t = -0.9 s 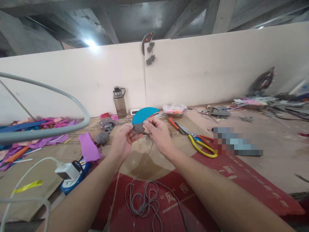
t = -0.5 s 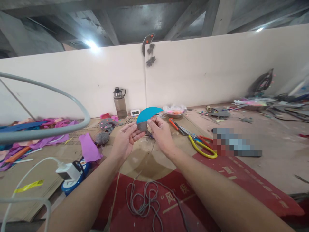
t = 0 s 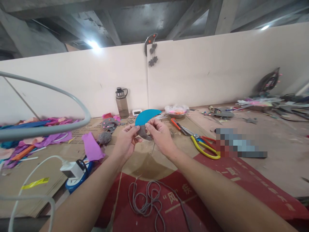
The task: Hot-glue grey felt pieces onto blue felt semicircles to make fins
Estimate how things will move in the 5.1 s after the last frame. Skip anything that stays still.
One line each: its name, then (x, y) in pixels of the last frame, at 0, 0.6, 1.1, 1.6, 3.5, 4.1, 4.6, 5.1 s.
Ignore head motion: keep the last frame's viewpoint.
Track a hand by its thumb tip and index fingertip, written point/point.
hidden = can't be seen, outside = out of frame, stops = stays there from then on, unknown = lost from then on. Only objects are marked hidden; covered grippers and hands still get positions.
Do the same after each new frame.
blue felt crescent with grey end: (145, 118) (143, 119) (144, 119) (146, 119) (136, 125) (134, 122) (140, 125) (131, 119)
left hand: (141, 127)/(141, 126) (139, 126)/(140, 127) (139, 126)/(140, 127) (142, 126)/(142, 128) (139, 127)/(139, 126) (135, 125)/(134, 122) (142, 128)/(141, 126) (132, 123)/(131, 123)
right hand: (146, 124)/(149, 128) (144, 125)/(146, 131) (144, 126)/(144, 129) (144, 126)/(148, 129) (143, 133)/(140, 131) (148, 123)/(147, 128) (149, 121)/(148, 126) (138, 135)/(137, 135)

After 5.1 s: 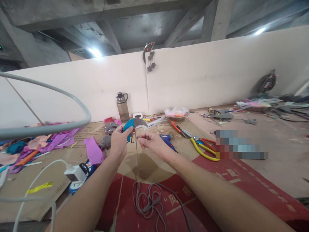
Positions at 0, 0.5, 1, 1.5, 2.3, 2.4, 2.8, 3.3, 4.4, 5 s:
blue felt crescent with grey end: (132, 123) (127, 124) (129, 125) (126, 126) (128, 130) (130, 130) (129, 130) (130, 129) stops
dark blue hot glue gun: (166, 139) (166, 139) (163, 140) (167, 132) (155, 105) (153, 121) (147, 130) (146, 133) (145, 134) (147, 132)
left hand: (133, 127)/(131, 126) (128, 127)/(127, 126) (131, 128)/(129, 128) (129, 129)/(127, 129) (130, 133)/(128, 132) (131, 133)/(129, 133) (130, 133)/(129, 133) (131, 133)/(130, 133) stops
right hand: (138, 138)/(138, 138) (156, 127)/(158, 133) (165, 145)/(166, 145) (163, 136)/(164, 135) (154, 114)/(152, 111) (152, 125)/(150, 122) (148, 138)/(144, 132) (149, 141)/(146, 135) stops

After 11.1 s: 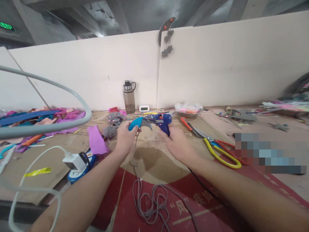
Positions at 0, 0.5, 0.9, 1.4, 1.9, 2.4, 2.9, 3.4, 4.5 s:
blue felt crescent with grey end: (140, 121) (140, 122) (140, 121) (140, 120) (140, 121) (144, 125) (144, 125) (141, 122) (145, 127)
dark blue hot glue gun: (163, 121) (169, 116) (170, 125) (172, 132) stops
left hand: (138, 126)/(139, 125) (139, 126)/(138, 125) (140, 125)/(139, 125) (139, 124)/(138, 125) (139, 127)/(138, 128) (147, 130)/(146, 129) (147, 130)/(144, 129) (142, 127)/(139, 126) (147, 133)/(146, 132)
right hand: (160, 129)/(158, 124) (165, 124)/(164, 123) (168, 130)/(171, 133) (142, 136)/(146, 131) (145, 128)/(143, 131) (148, 124)/(149, 125) (148, 124)/(151, 126) (146, 133)/(145, 136) (153, 126)/(152, 128)

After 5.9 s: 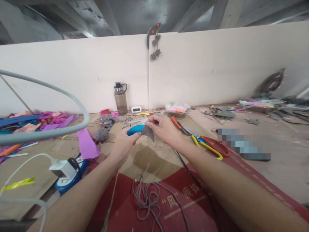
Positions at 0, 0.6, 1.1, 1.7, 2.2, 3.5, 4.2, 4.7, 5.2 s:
blue felt crescent with grey end: (141, 129) (141, 130) (140, 131) (140, 125) (135, 123) (134, 119) (132, 122) (131, 120) (129, 122)
left hand: (141, 133)/(139, 134) (140, 135)/(140, 131) (140, 136)/(138, 134) (138, 130)/(138, 124) (141, 128)/(141, 131) (140, 128)/(136, 128) (141, 129)/(138, 133) (139, 127)/(138, 128) (138, 129)/(136, 129)
right hand: (148, 123)/(146, 125) (146, 126)/(149, 131) (146, 129)/(146, 131) (147, 124)/(153, 126) (146, 121)/(148, 128) (145, 123)/(150, 128) (144, 122)/(145, 127) (143, 124)/(143, 127) (141, 127)/(141, 130)

